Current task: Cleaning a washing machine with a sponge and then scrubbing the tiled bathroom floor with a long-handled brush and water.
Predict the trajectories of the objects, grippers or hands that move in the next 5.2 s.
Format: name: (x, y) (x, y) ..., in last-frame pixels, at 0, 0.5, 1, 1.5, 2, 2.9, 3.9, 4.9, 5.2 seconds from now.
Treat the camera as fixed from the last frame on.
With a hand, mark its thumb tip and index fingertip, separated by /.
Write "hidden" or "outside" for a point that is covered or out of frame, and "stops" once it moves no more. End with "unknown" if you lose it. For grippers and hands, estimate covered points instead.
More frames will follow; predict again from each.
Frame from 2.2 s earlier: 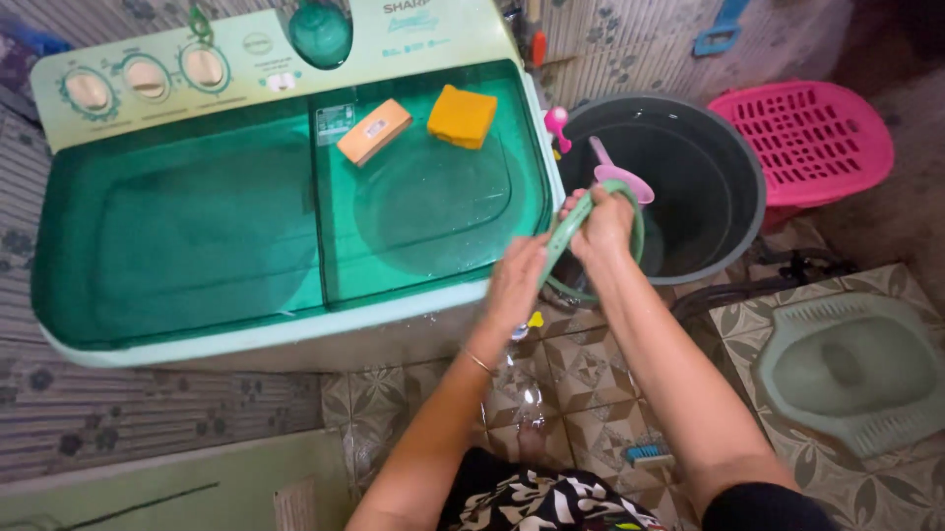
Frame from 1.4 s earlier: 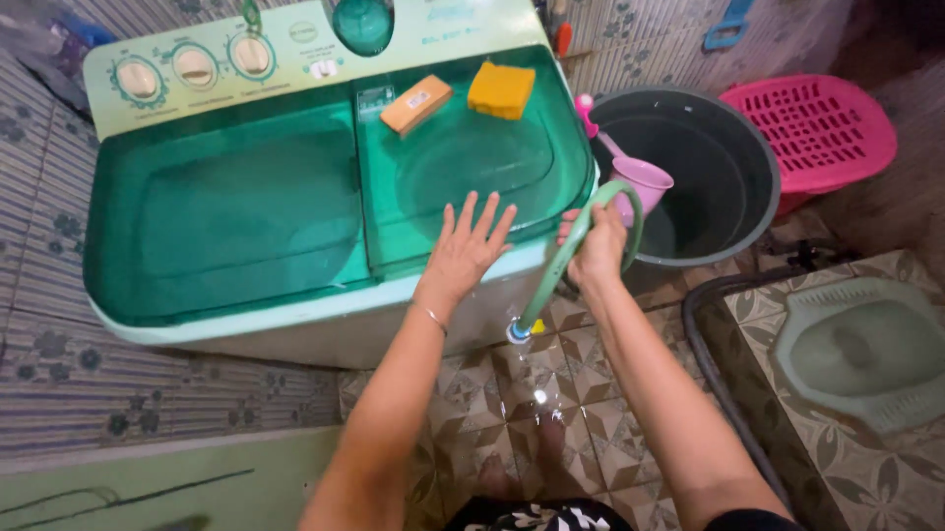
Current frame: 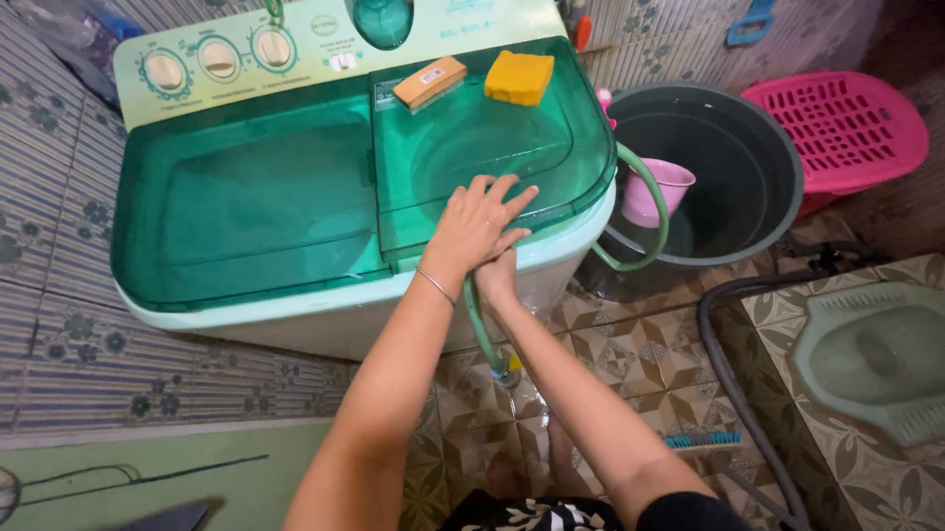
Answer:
green hose with spray nozzle: (472, 295) (483, 309) (483, 265) (473, 237) (473, 231) (475, 215) (494, 211) stops
pink tap handle: (605, 103) (605, 103) (605, 103) (605, 103) (605, 103) (605, 103) (605, 103) (628, 91) (642, 78)
left hand: (524, 236)/(534, 188) (513, 253)/(522, 199) (489, 285)/(470, 270) (483, 255)/(464, 262) (482, 253)/(465, 258) (478, 239)/(462, 244) (623, 113)/(610, 78) (645, 92)/(631, 78) (632, 86)/(635, 59)
right hand: (472, 235)/(472, 229) (505, 237)/(513, 225) (510, 223)/(502, 225) (550, 213)/(570, 225) (614, 168)/(621, 139) (609, 132)/(617, 118) (644, 78)/(634, 96) (661, 80)/(656, 77) (666, 84)/(668, 66)

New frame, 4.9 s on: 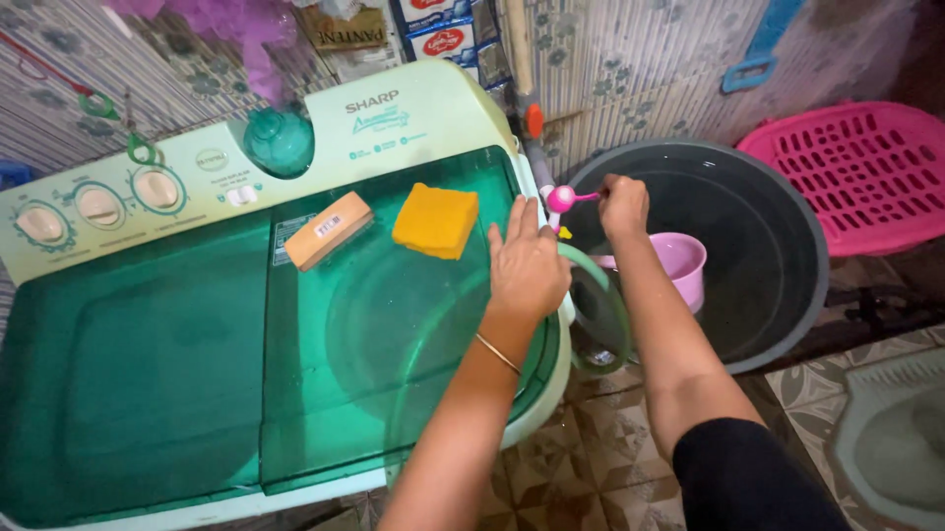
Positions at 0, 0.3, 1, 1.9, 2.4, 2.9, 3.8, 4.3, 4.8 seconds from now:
pink tap handle: (576, 198) (579, 205) hidden outside outside hidden hidden hidden hidden
left hand: (564, 260)/(548, 239) (545, 254)/(547, 219) (529, 508)/(549, 471) outside outside outside outside outside outside
right hand: (609, 193)/(603, 189) (611, 205)/(611, 184) outside outside outside outside outside outside outside

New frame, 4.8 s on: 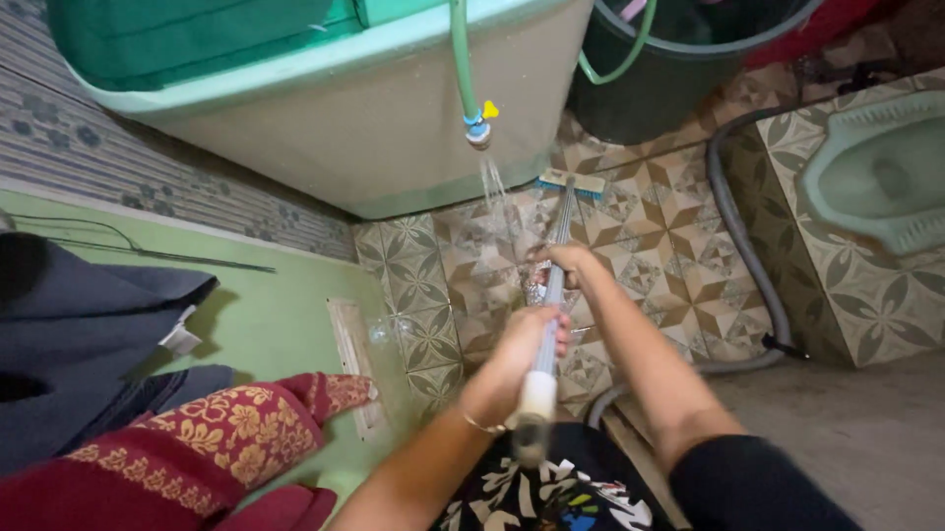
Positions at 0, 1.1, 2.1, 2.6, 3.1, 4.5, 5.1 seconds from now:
long-handled floor brush: (555, 283) (527, 288) (490, 323) (482, 350) (463, 403) (536, 375) (550, 393)
left hand: (562, 312)/(569, 326) (477, 366)/(476, 350) (457, 410)/(452, 373) (435, 463)/(430, 420) outside/(418, 505) (512, 417)/(528, 410) (547, 371)/(514, 356)
right hand: (530, 257)/(532, 263) (503, 283)/(548, 270) (475, 325)/(500, 303) (462, 352)/(490, 332) (447, 403)/(469, 375) (508, 389)/(517, 376) (544, 526)/(546, 473)

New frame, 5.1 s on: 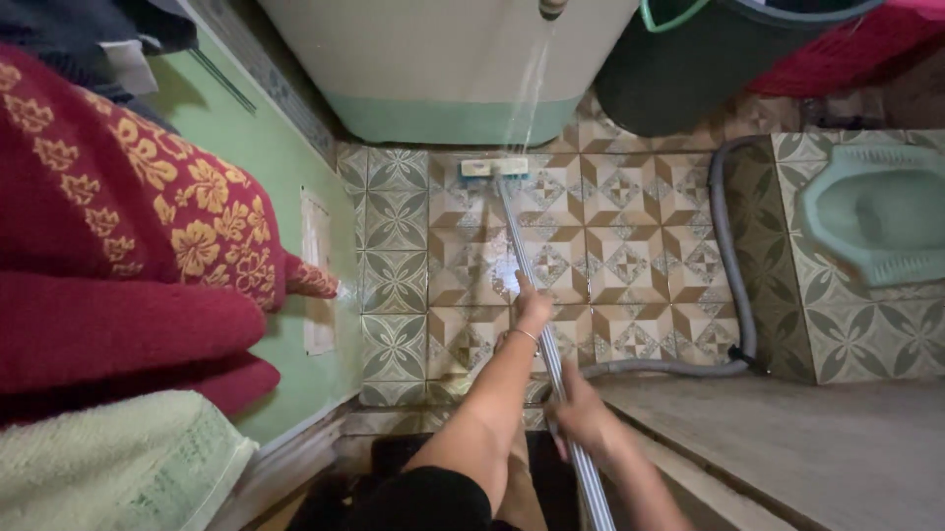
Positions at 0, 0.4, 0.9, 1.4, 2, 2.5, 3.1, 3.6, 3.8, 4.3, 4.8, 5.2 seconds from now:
long-handled floor brush: (539, 317) (537, 315) (529, 314) (509, 319) (440, 299) (465, 264) (413, 301) (420, 303) (381, 251) (445, 254) (388, 243) (491, 266)
left hand: (546, 291)/(513, 268) (546, 307)/(523, 282) (542, 307)/(507, 281) (525, 294)/(502, 265) (390, 363)/(444, 367) (394, 296)/(451, 325) (443, 387)/(402, 412) (421, 375)/(386, 398) (357, 276)/(350, 307) (485, 274)/(454, 297) (365, 266)/(350, 295) (472, 273)/(478, 278)
right hand: (543, 408)/(550, 361) (557, 399)/(562, 345) (566, 436)/(564, 374) (506, 367)/(512, 332) (431, 280)/(430, 248) (457, 234)/(468, 245) (421, 261)/(423, 289) (410, 282)/(432, 278) (378, 240)/(392, 234) (438, 221)/(446, 228) (380, 253)/(393, 246) (486, 258)/(501, 257)

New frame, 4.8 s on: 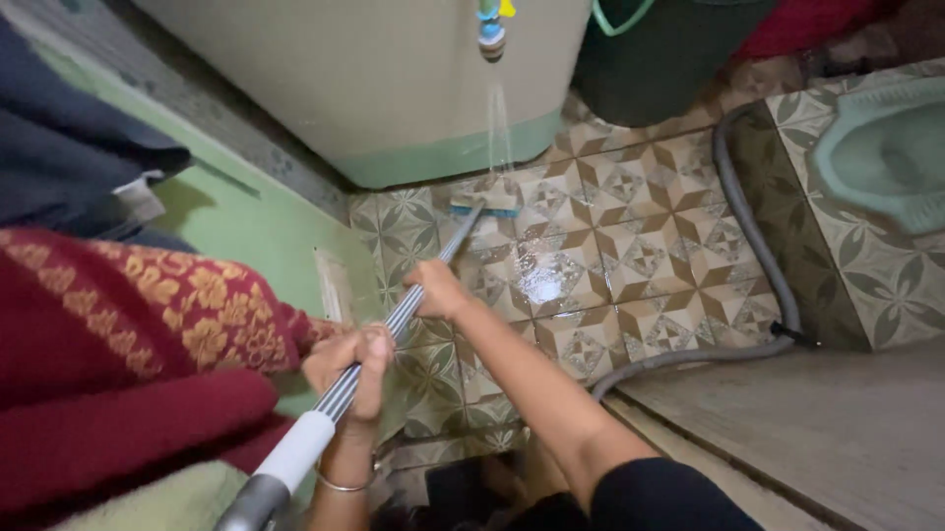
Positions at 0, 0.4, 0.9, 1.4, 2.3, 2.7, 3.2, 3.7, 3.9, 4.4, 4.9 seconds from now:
long-handled floor brush: (413, 298) (511, 294) (389, 296) (382, 299) (551, 250) (514, 176) (541, 60) (540, 20) outside (574, 40) (670, 48)
left hand: (388, 335)/(383, 360) (485, 313)/(492, 316) (319, 324)/(323, 345) (291, 327)/(282, 365) (544, 225)/(534, 251) (501, 97)/(475, 135) outside outside outside outside outside
right hand: (414, 302)/(424, 293) (510, 282)/(524, 279) (420, 292)/(417, 272) (401, 295)/(406, 283) (563, 247)/(570, 244) (498, 199)/(512, 210) (537, 99)/(545, 99) (530, 77)/(544, 80) (534, 54)/(547, 53) (595, 92)/(586, 98) (640, 102)/(650, 97)

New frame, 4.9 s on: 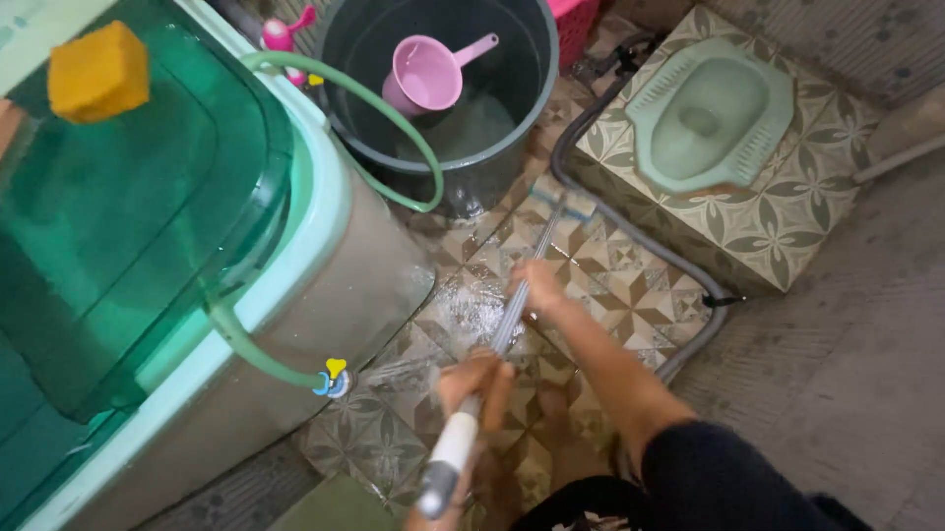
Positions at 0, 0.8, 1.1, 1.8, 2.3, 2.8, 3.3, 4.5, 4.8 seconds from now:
long-handled floor brush: (511, 316) (544, 315) (534, 294) (518, 280) (563, 324) (490, 406) (557, 453) (484, 379) (416, 376)
left hand: (506, 366)/(499, 383) (529, 347)/(519, 369) (527, 305)/(508, 344) (490, 304)/(471, 342) (540, 348)/(527, 384) (417, 475)/(423, 499) (517, 527)/(524, 526) (441, 458)/(449, 482) (379, 468)/(384, 514)
right hand: (510, 303)/(514, 294) (543, 295)/(548, 290) (542, 276)/(537, 266) (520, 273)/(522, 265) (568, 313)/(571, 308) (503, 390)/(499, 376) (570, 416)/(579, 412) (491, 345)/(498, 336) (421, 345)/(425, 338)

